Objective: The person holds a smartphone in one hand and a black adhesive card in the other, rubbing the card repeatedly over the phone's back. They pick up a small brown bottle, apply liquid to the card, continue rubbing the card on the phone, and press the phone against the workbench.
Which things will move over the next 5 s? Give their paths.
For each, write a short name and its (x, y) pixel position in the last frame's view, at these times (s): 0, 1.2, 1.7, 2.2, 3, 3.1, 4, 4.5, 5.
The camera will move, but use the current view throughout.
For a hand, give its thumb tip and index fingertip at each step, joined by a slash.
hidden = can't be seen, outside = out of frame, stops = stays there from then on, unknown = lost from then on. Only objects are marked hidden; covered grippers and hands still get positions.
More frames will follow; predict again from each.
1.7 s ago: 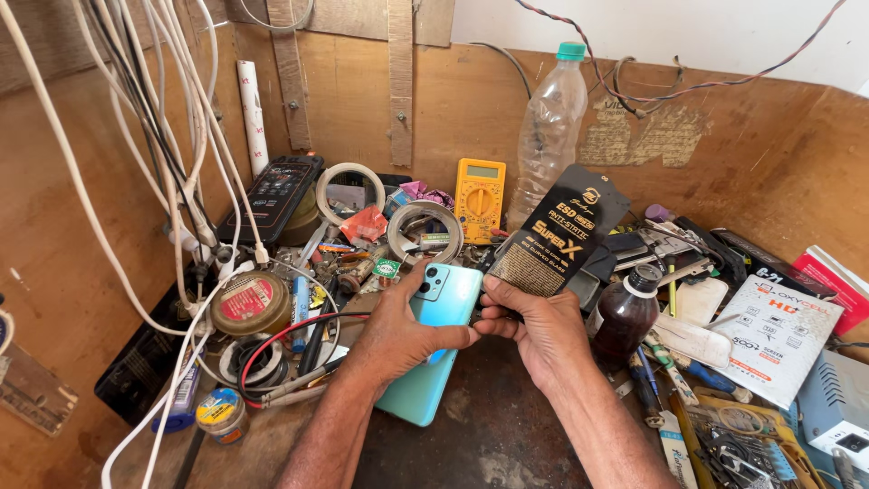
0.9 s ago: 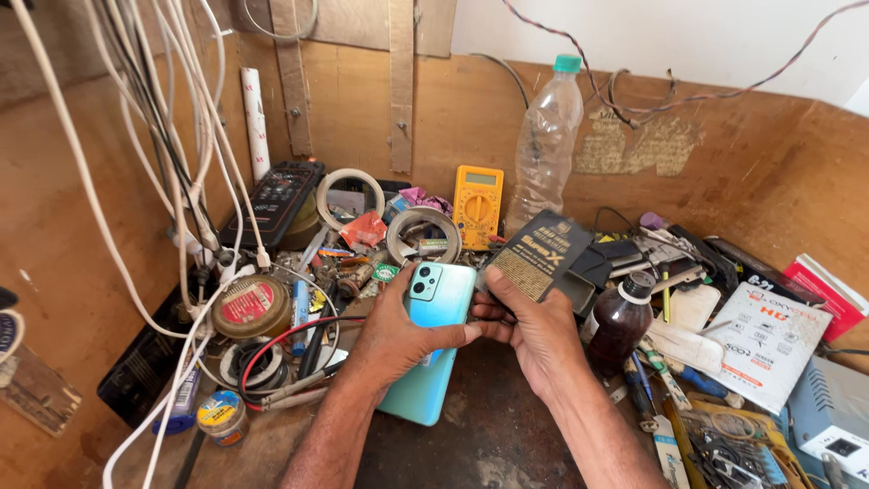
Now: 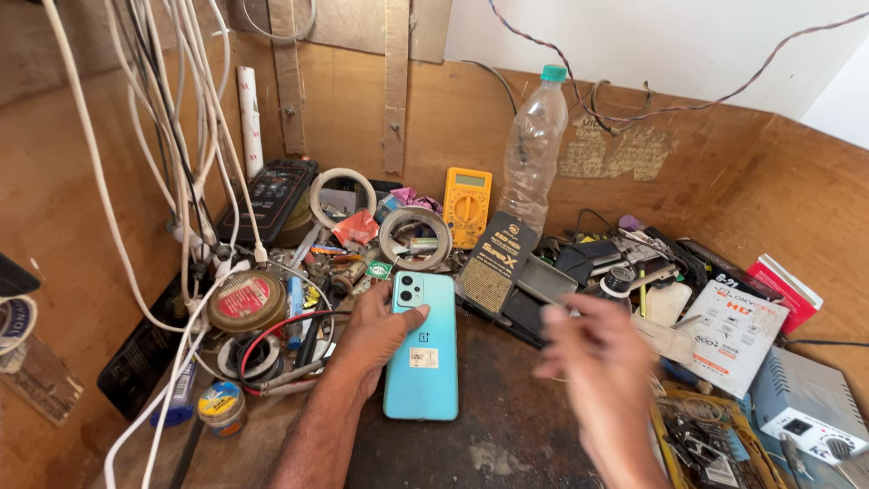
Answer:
turquoise smartphone: (422, 345) (414, 359) (413, 366) (412, 377) (413, 388) (412, 389) (409, 401) stops
black card with gold print: (496, 262) (496, 262) (496, 262) (496, 262) (496, 262) (496, 262) (496, 262) (496, 262) (485, 322)
small brown bottle: (610, 295) (491, 283) (486, 287) (492, 293) (495, 303) (497, 305) (584, 383) (601, 407) (601, 407)
left hand: (425, 313)/(419, 292) (397, 308)/(410, 306) (393, 316)/(395, 311) (393, 326)/(403, 321) (389, 336)/(390, 329) (388, 337)/(389, 329) (385, 345)/(396, 340) (392, 345)/(406, 341) (390, 345)/(404, 341)
right hand: (557, 320)/(563, 309) (512, 300)/(487, 256) (505, 294)/(476, 270) (512, 300)/(477, 273) (506, 310)/(489, 289) (514, 316)/(493, 293) (560, 373)/(599, 348) (523, 413)/(519, 412) (500, 357)/(496, 373)

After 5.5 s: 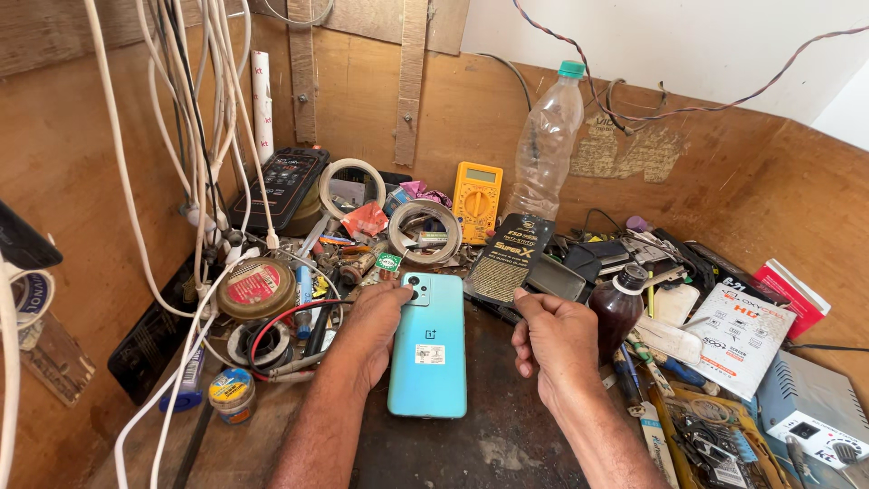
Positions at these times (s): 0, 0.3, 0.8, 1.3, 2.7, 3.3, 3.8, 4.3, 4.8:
turquoise smartphone: (429, 344) (428, 344) (429, 345) (429, 347) (431, 354) (433, 357) (426, 370) stops
black card with gold print: (509, 258) (514, 253) (521, 248) (524, 248) (530, 257) (538, 255) (546, 283) (549, 284) (550, 272)
left hand: (409, 289)/(421, 289) (409, 289)/(422, 290) (412, 289)/(423, 286) (414, 290)/(424, 289) (413, 295)/(421, 295) (418, 300)/(426, 293) (413, 308)/(424, 301) (416, 307)/(426, 301) (430, 307)/(441, 307)
right hand: (519, 292)/(511, 312) (518, 288)/(511, 309) (521, 287)/(513, 301) (521, 284)/(513, 302) (530, 284)/(516, 296) (501, 284)/(495, 292) (489, 312)/(488, 314) (501, 295)/(495, 309) (489, 304)/(492, 307)

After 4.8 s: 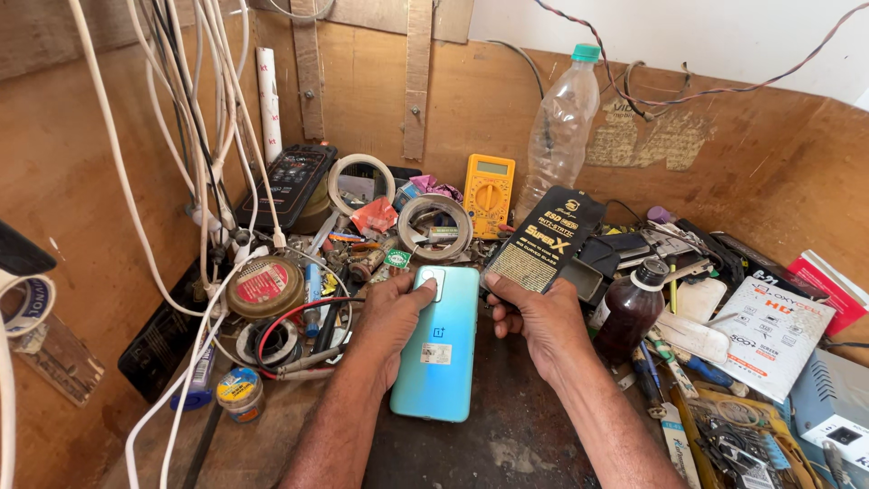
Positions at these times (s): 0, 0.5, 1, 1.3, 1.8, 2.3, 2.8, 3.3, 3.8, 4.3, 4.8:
black card with gold print: (545, 243) (546, 239) (548, 248) (546, 252) (541, 257) (539, 259) (538, 262) (538, 268) (540, 258) (541, 254) (550, 250)
left hand: (435, 282)/(446, 283) (440, 283)/(451, 287) (435, 281)/(447, 285) (436, 282)/(444, 284) (432, 285)/(439, 282) (432, 280)/(442, 283) (430, 280)/(437, 280) (447, 281)/(444, 279) (490, 319)/(445, 270) (485, 324)/(446, 269) (486, 335)/(456, 275)

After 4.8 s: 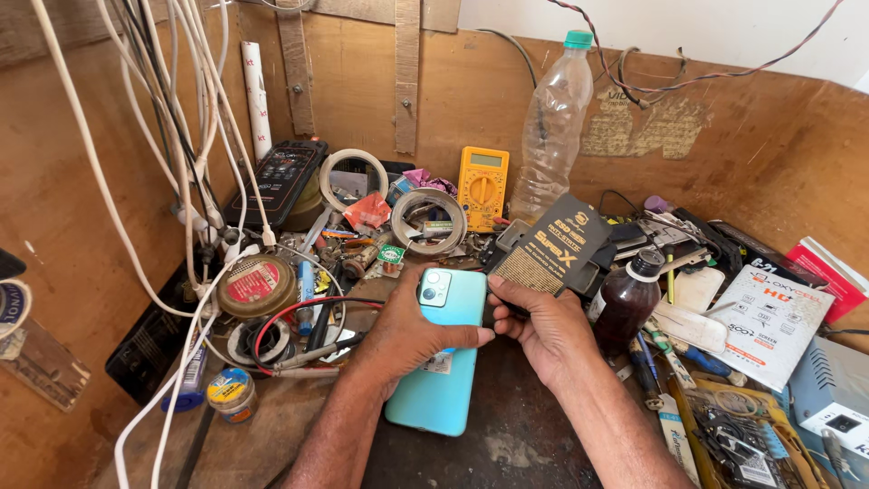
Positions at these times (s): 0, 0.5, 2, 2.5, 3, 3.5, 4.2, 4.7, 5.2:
turquoise smartphone: (439, 352) (436, 351) (432, 343) (431, 343) (429, 342) (430, 342) (426, 341) (424, 336) (422, 335)
black card with gold print: (551, 249) (546, 250) (539, 249) (538, 251) (537, 251) (538, 253) (541, 258) (536, 259) (534, 263)
left hand: (485, 342)/(452, 277) (483, 339)/(443, 268) (476, 327)/(437, 269) (478, 326)/(438, 268) (470, 316)/(440, 264) (460, 303)/(430, 266) (455, 300)/(428, 265) (451, 295)/(422, 263) (448, 296)/(418, 263)
right hand: (497, 281)/(499, 284) (499, 285)/(501, 286) (490, 294)/(488, 294) (489, 295)/(487, 295) (489, 295)/(489, 297) (489, 296)/(490, 297) (483, 298)/(483, 299) (478, 300)/(478, 302) (474, 309)/(476, 312)

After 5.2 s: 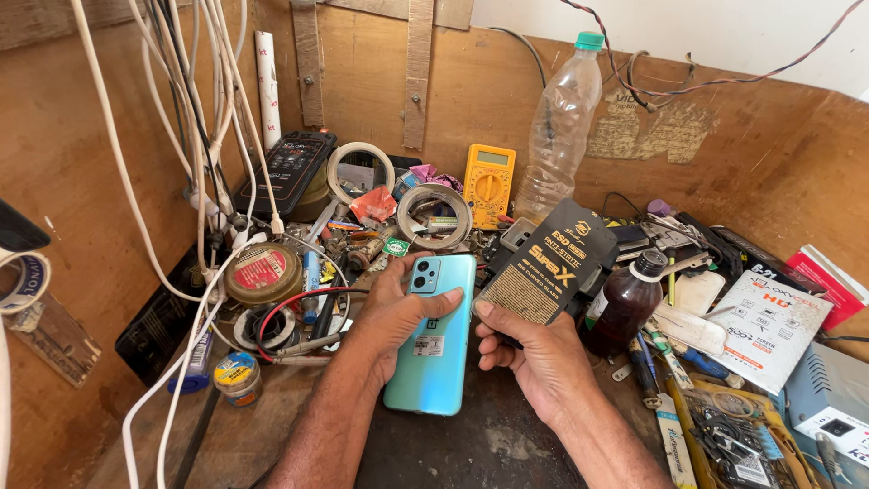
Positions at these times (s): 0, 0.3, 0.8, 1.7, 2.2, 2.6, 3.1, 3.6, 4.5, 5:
turquoise smartphone: (430, 334) (431, 335) (429, 334) (428, 334) (437, 299) (437, 289) (439, 289) (439, 291) (444, 290) (447, 278)
black card with gold print: (547, 265) (547, 268) (547, 271) (542, 277) (536, 245) (529, 237) (532, 240) (534, 244) (553, 250) (546, 269)
left hand: (459, 295)/(428, 262) (460, 295)/(429, 261) (459, 297)/(428, 263) (456, 297)/(424, 263) (447, 269)/(436, 251) (462, 251)/(440, 242) (464, 251)/(437, 243) (464, 255)/(441, 246) (452, 250)/(439, 238) (426, 239)/(429, 233)
right hand: (485, 309)/(486, 312) (485, 312)/(486, 315) (484, 318)/(486, 321) (481, 331)/(483, 339) (485, 287)/(483, 287) (480, 278)/(483, 276) (482, 279)/(482, 277) (482, 278)/(482, 277) (498, 286)/(498, 289) (524, 262)/(515, 307)

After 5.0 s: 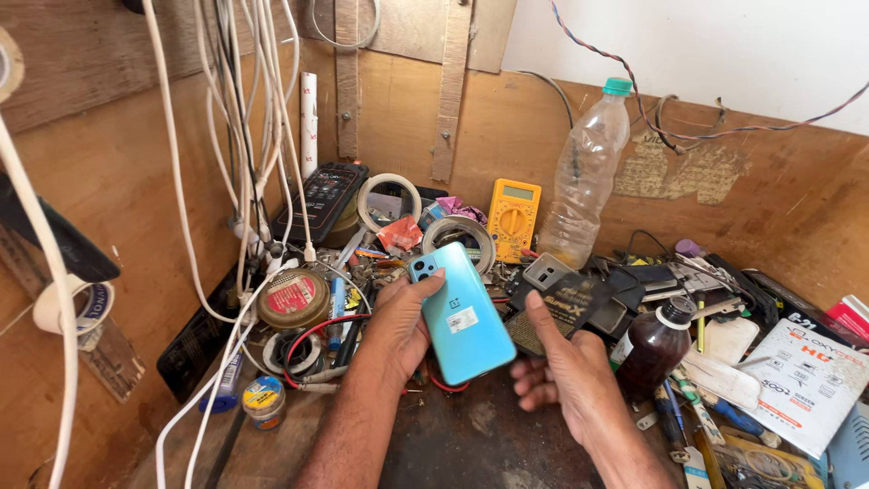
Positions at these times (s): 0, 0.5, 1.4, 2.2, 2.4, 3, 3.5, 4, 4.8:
turquoise smartphone: (459, 312) (461, 304) (471, 292) (455, 291) (455, 293) (456, 295) (458, 295) (458, 294) (461, 283)
black card with gold print: (559, 310) (550, 333) stops
left hand: (439, 273)/(443, 267) (420, 255)/(439, 256) (425, 257)/(464, 263) (432, 269)/(440, 244) (438, 269)/(439, 241) (443, 273)/(435, 243) (450, 277)/(442, 242) (448, 275)/(439, 241) (439, 260)/(455, 259)
right hand: (537, 301)/(527, 347) (526, 319)/(552, 317) (481, 354)/(502, 308) (496, 337)/(499, 316) (488, 347)/(487, 333) (485, 363)/(483, 344) (486, 367)/(484, 351) (485, 366)/(486, 353) (508, 341)/(511, 320)

